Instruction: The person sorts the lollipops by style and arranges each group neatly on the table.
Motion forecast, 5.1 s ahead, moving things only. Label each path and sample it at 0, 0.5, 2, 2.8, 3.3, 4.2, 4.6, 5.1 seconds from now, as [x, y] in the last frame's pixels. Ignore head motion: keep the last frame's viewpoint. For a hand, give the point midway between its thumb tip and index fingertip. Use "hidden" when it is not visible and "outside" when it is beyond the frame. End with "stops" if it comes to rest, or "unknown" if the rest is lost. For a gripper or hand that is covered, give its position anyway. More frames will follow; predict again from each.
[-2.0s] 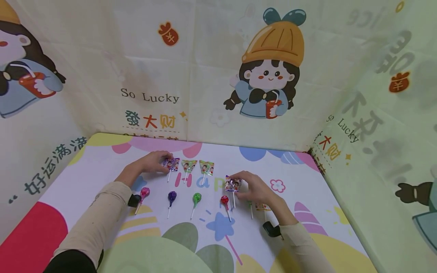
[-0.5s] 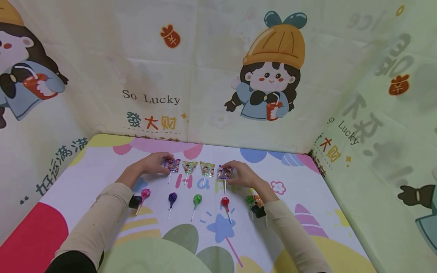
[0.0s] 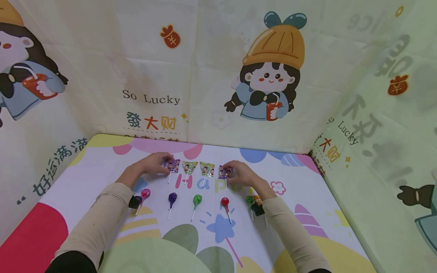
right hand: [224, 176] [224, 176] [237, 185] [247, 196] [255, 200] [266, 207] stops

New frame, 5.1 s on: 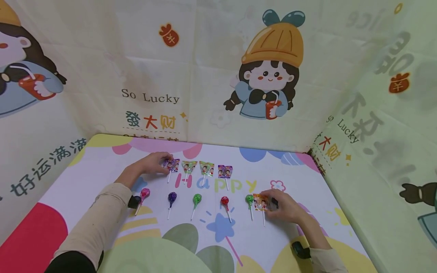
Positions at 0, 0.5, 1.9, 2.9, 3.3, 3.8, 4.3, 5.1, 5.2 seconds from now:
orange packet lollipop: [260, 202] [260, 202] [249, 222] [249, 219] [247, 220] [247, 220] [247, 220] [251, 213] [250, 213]
right hand: [264, 206] [263, 205] [264, 204] [247, 224] [247, 224] [248, 223] [249, 222] [250, 217] [250, 216]

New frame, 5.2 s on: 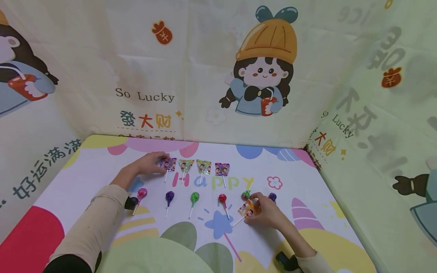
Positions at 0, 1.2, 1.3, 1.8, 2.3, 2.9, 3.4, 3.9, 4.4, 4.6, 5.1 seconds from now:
orange packet lollipop: [249, 209] [250, 209] [250, 209] [250, 210] [250, 209] [250, 210] [248, 212] [248, 212] [249, 209] [250, 206] [249, 199]
right hand: [248, 212] [251, 213] [251, 214] [253, 213] [252, 213] [251, 215] [250, 218] [250, 216] [252, 210] [252, 206] [253, 200]

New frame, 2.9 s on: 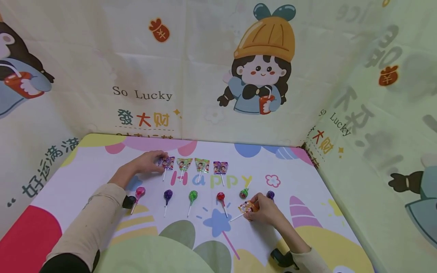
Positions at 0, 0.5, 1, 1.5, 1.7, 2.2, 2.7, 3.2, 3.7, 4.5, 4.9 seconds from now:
orange packet lollipop: [248, 208] [246, 209] [246, 210] [248, 206] [248, 203] [248, 196] [248, 185] [244, 171] [239, 167] stops
right hand: [249, 212] [248, 215] [248, 214] [250, 208] [250, 204] [251, 197] [250, 184] [245, 170] [240, 165] stops

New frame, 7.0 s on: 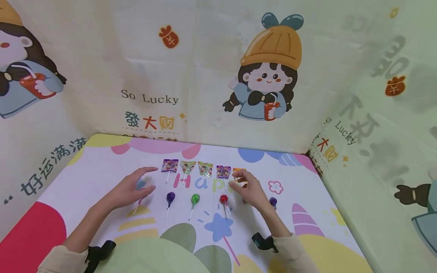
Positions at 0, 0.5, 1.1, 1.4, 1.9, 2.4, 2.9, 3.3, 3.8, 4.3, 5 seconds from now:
pink round lollipop: [144, 194] [144, 194] [144, 194] [144, 194] [144, 194] [144, 194] [144, 194] [144, 194] [149, 193] [162, 189] [163, 190]
left hand: [153, 180] [151, 188] [144, 192] [144, 194] [144, 197] [147, 196] [146, 197] [145, 198] [151, 197] [163, 193] [164, 194]
right hand: [231, 181] [217, 187] [196, 191] [184, 194] [170, 198] [166, 200] [165, 201] [166, 201] [167, 200] [168, 203] [170, 204]

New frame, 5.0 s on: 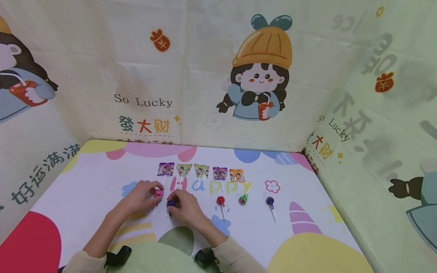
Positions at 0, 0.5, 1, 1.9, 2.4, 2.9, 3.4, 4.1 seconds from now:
dark purple round lollipop: [171, 203] [170, 196] stops
right hand: [166, 206] [165, 199] [166, 196] [166, 196] [171, 196] [177, 197] [184, 201] [188, 203]

